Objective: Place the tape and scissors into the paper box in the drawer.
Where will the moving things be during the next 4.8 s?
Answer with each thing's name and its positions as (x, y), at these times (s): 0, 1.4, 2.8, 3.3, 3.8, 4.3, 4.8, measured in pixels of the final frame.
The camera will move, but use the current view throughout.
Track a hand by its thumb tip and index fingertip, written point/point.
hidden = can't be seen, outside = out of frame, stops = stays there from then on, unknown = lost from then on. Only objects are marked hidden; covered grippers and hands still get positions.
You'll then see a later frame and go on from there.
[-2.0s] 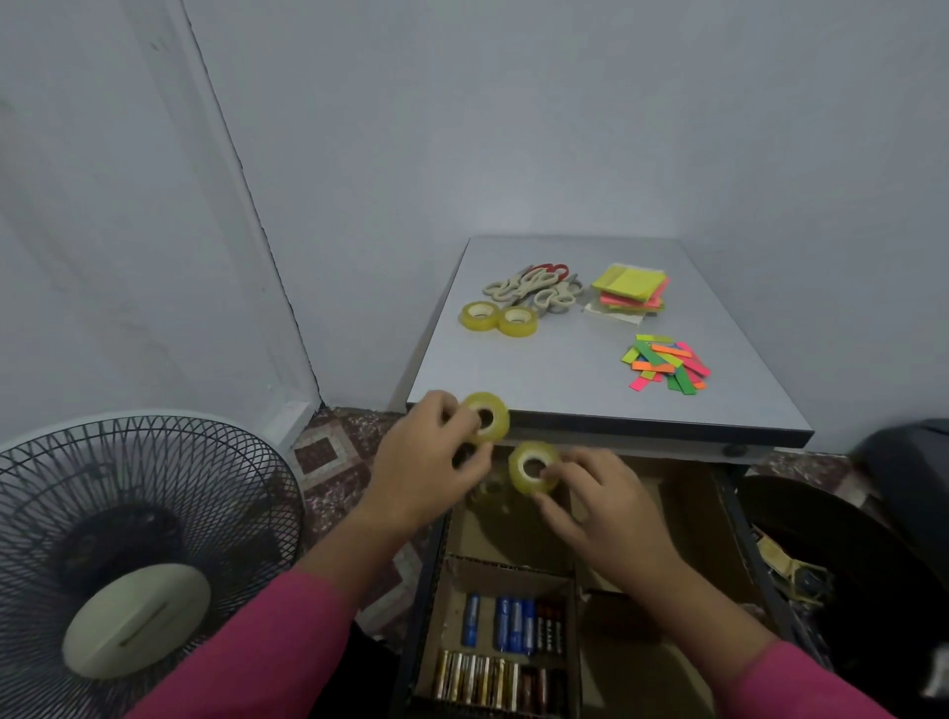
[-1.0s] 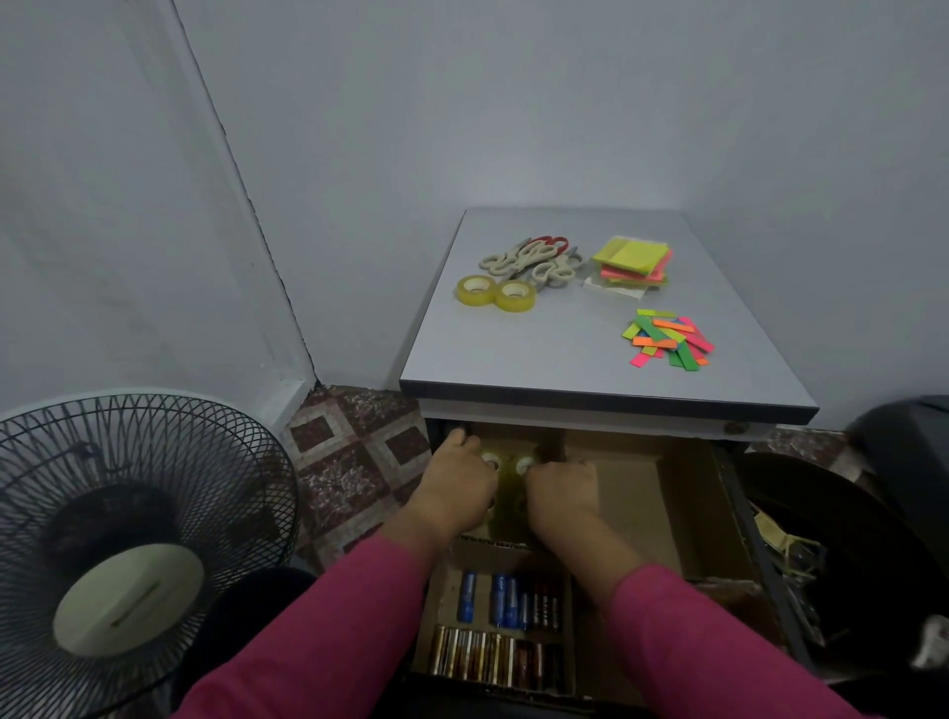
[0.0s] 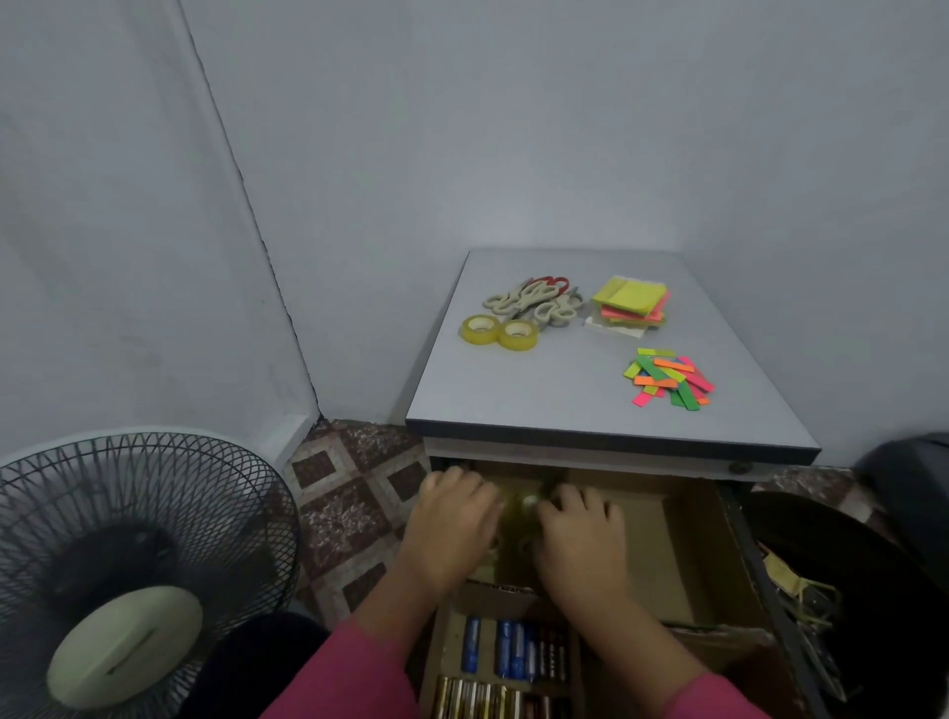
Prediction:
yellowish tape roll: (479, 328) (482, 403) (486, 541) stops
yellowish tape roll: (517, 334) (533, 411) (529, 544) stops
left hand: (503, 503)/(498, 508) (493, 425)/(475, 421) (463, 546)/(500, 538) (498, 536)/(510, 528) (502, 352)/(490, 327) (498, 301)/(509, 299) (518, 295)/(523, 292)
right hand: (537, 538)/(534, 511) (523, 441)/(534, 414) (542, 554)/(529, 549) (530, 552)/(509, 531) (531, 359)/(546, 324) (526, 301)/(534, 297) (527, 305)/(532, 296)

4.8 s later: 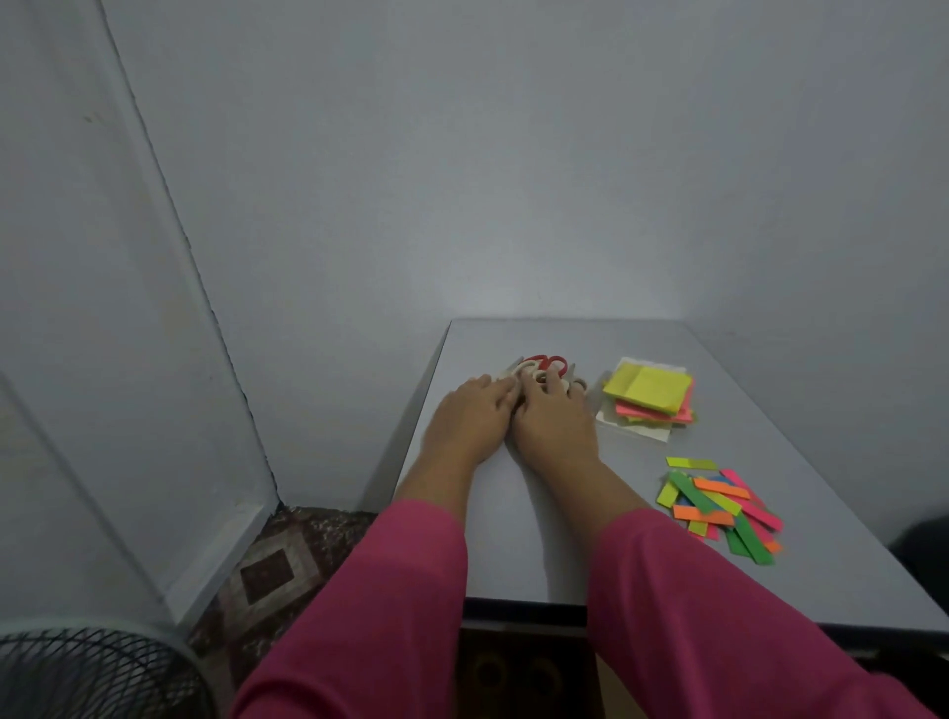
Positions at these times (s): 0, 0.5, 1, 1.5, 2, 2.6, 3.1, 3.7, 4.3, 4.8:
white-handled scissors: (525, 374) (513, 396) (512, 460) (523, 475) (532, 489) (543, 495) outside outside outside outside
white-handled scissors: (564, 400) (566, 392) (574, 448) (585, 465) (577, 494) (597, 514) outside outside outside outside
white-handled scissors: (492, 397) (490, 394) (484, 453) (494, 462) hidden hidden (492, 490) stops
white-handled scissors: (577, 385) (577, 405) (587, 458) (598, 473) hidden hidden (578, 493) stops
red-handled scissors: (544, 366) (530, 383) (517, 416) stops
left hand: (512, 386)/(516, 379) (504, 416)/(502, 394) (507, 477)/(504, 454) (519, 488)/(509, 478) (528, 488)/(491, 482) (530, 485)/(502, 500) outside outside outside/(642, 703) (574, 696)/(573, 666)
right hand: (524, 400)/(527, 383) (522, 425)/(515, 389) (524, 485)/(516, 449) (530, 507)/(523, 479) (553, 519)/(582, 451) (556, 545)/(583, 488) outside/(738, 696) outside outside outside

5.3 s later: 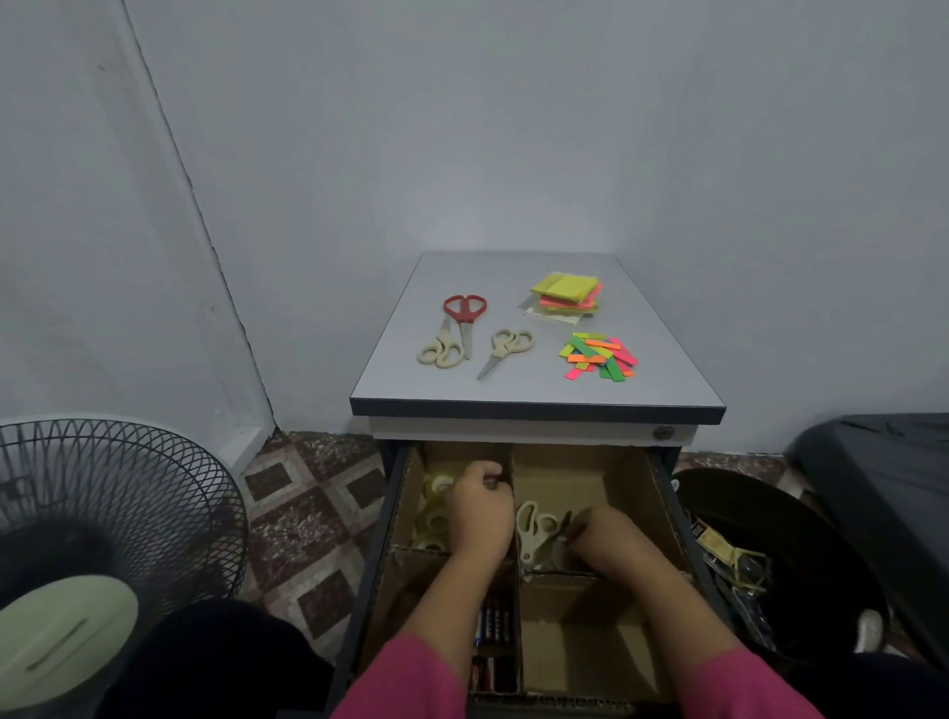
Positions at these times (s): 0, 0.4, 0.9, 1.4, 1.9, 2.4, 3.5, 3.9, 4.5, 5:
white-handled scissors: (442, 347) (442, 347) (453, 350) (455, 366) (532, 470) (538, 486) (605, 535) stops
white-handled scissors: (504, 348) (504, 348) (499, 342) (504, 347) (571, 495) (591, 521) (614, 549) stops
left hand: (496, 477)/(500, 460) (472, 389)/(476, 377) (428, 345)/(425, 349) (428, 366)/(428, 370) (516, 486)/(516, 481) (518, 500)/(523, 489) (583, 525)/(580, 534) (592, 544)/(591, 550) (577, 547)/(577, 531) (574, 540)/(584, 528)
right hand: (574, 547)/(564, 546) (547, 411)/(543, 401) (495, 360)/(510, 358) (514, 370)/(529, 385) (592, 528)/(600, 536) (613, 555)/(613, 547) (640, 480)/(636, 479) (638, 479)/(635, 477) (635, 483)/(633, 477) (632, 486)/(630, 481)

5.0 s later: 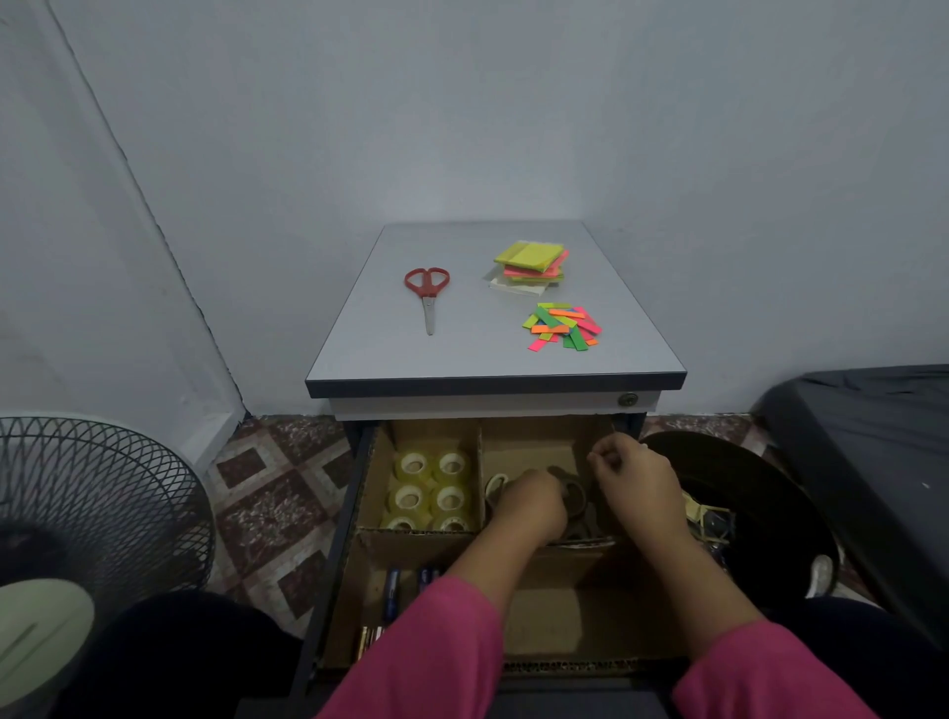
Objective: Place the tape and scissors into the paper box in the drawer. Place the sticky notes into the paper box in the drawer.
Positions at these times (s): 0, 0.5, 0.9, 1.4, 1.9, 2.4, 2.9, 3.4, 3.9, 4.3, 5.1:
red-handled scissors: (427, 291) (427, 291) (427, 291) (431, 294) (460, 293) (545, 472) (557, 478) (561, 480) (552, 488) stops
yellow sticky note pad: (529, 255) (529, 255) (529, 255) (529, 255) (529, 255) (529, 255) (529, 255) (529, 255) (529, 255) (526, 254) (464, 300)
pink sticky note pad: (528, 273) (528, 273) (528, 273) (528, 273) (528, 273) (528, 273) (528, 273) (528, 273) (528, 273) (523, 273) (468, 315)
stack of yellow and white sticky notes: (523, 282) (523, 282) (523, 282) (523, 282) (523, 282) (523, 282) (523, 282) (523, 282) (523, 282) (520, 282) (460, 331)
left hand: (543, 509)/(554, 496) (495, 377)/(504, 366) (432, 308)/(419, 318) (421, 316)/(412, 311) (438, 352)/(435, 361) (503, 499)/(506, 520) (540, 513)/(532, 511) (541, 503)/(537, 497) (409, 315)/(418, 324) (397, 312)/(405, 317) (384, 285)/(396, 287)
right hand: (597, 453)/(596, 449) (533, 400)/(532, 395) (496, 330)/(494, 331) (495, 335)/(493, 338) (527, 380)/(527, 384) (610, 435)/(608, 437) (601, 439)/(600, 441) (600, 436)/(599, 438) (580, 278)/(577, 280) (540, 238)/(564, 256) (447, 298)/(450, 283)

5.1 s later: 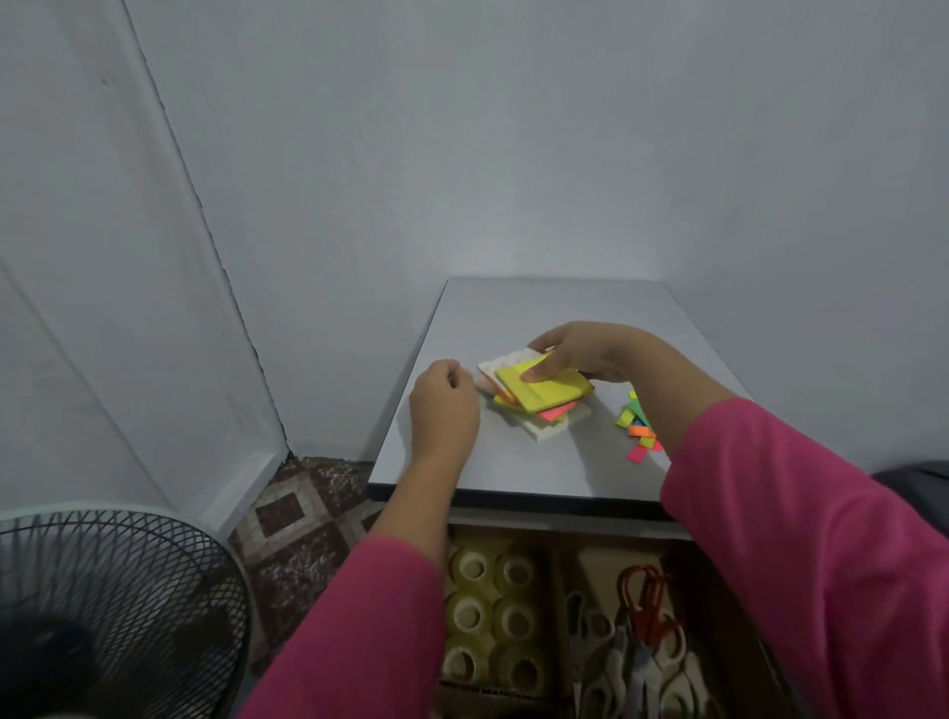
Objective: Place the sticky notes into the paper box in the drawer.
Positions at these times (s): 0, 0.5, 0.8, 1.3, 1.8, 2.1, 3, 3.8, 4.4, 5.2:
yellow sticky note pad: (544, 384) (534, 390) (531, 395) (535, 392) (582, 364) (668, 406) outside outside outside outside
pink-orange sticky note pad: hidden (507, 412) (505, 413) (500, 407) (492, 372) (497, 353) outside outside stops
stack of yellow and white sticky notes: (540, 422) (549, 447) stops
left hand: (458, 367)/(470, 368) (484, 374)/(486, 376) (484, 369)/(490, 372) (473, 411)/(490, 376) (483, 379)/(479, 363) (458, 361)/(461, 360) outside outside outside outside
right hand: (527, 383)/(526, 360) (515, 406)/(523, 368) (525, 431)/(519, 394) (539, 397)/(502, 361) (569, 337)/(570, 327) (685, 371)/(697, 381) outside outside outside outside

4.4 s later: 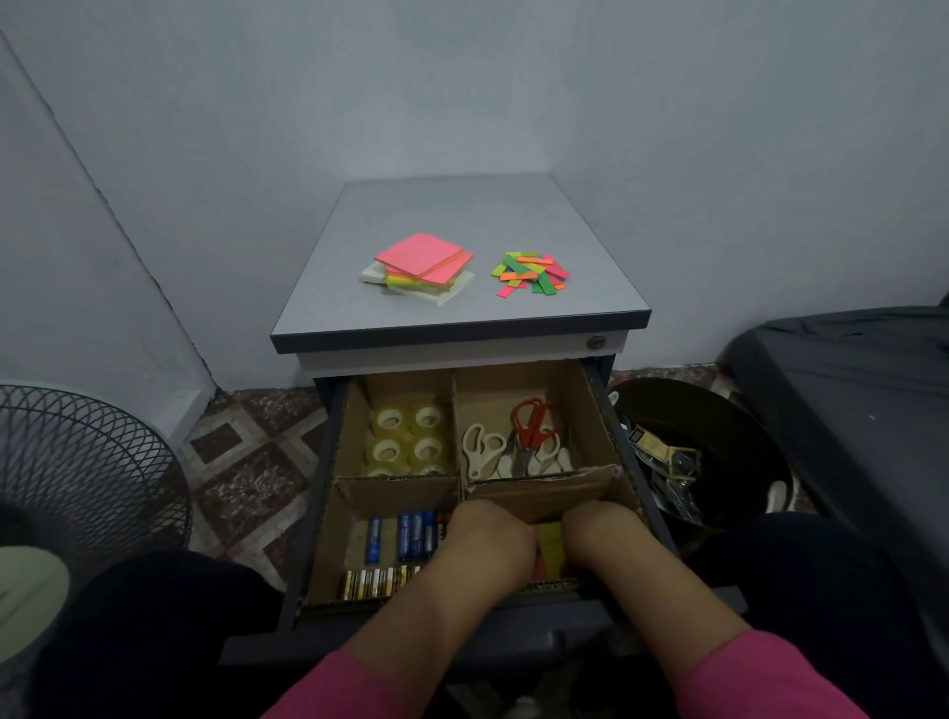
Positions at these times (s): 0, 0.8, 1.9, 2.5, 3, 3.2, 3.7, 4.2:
yellow sticky note pad: (552, 549) (554, 551) (579, 552) (579, 552) (579, 552) (579, 552) (579, 552) hidden
pink-orange sticky note pad: (537, 568) (536, 566) (502, 558) (502, 558) (502, 558) (502, 558) (502, 558) hidden
pink sticky note pad: (418, 254) (418, 254) (418, 254) (413, 244) (373, 232) (406, 262) (516, 533) (529, 555)
pink sticky note pad: (449, 268) (449, 268) (449, 268) (448, 270) (455, 240) (502, 272) (578, 510) (582, 542)
left hand: (504, 551)/(499, 547) (506, 553)/(504, 545) (415, 292)/(422, 281) (389, 242)/(370, 243) (341, 239)/(327, 235) (368, 260)/(360, 246) (516, 474)/(544, 462) (479, 560)/(500, 555)
right hand: (567, 559)/(575, 546) (573, 525)/(568, 521) (485, 306)/(481, 317) (450, 260)/(464, 272) (485, 233)/(480, 245) (531, 261)/(521, 273) (578, 469)/(560, 473) (593, 494)/(562, 504)

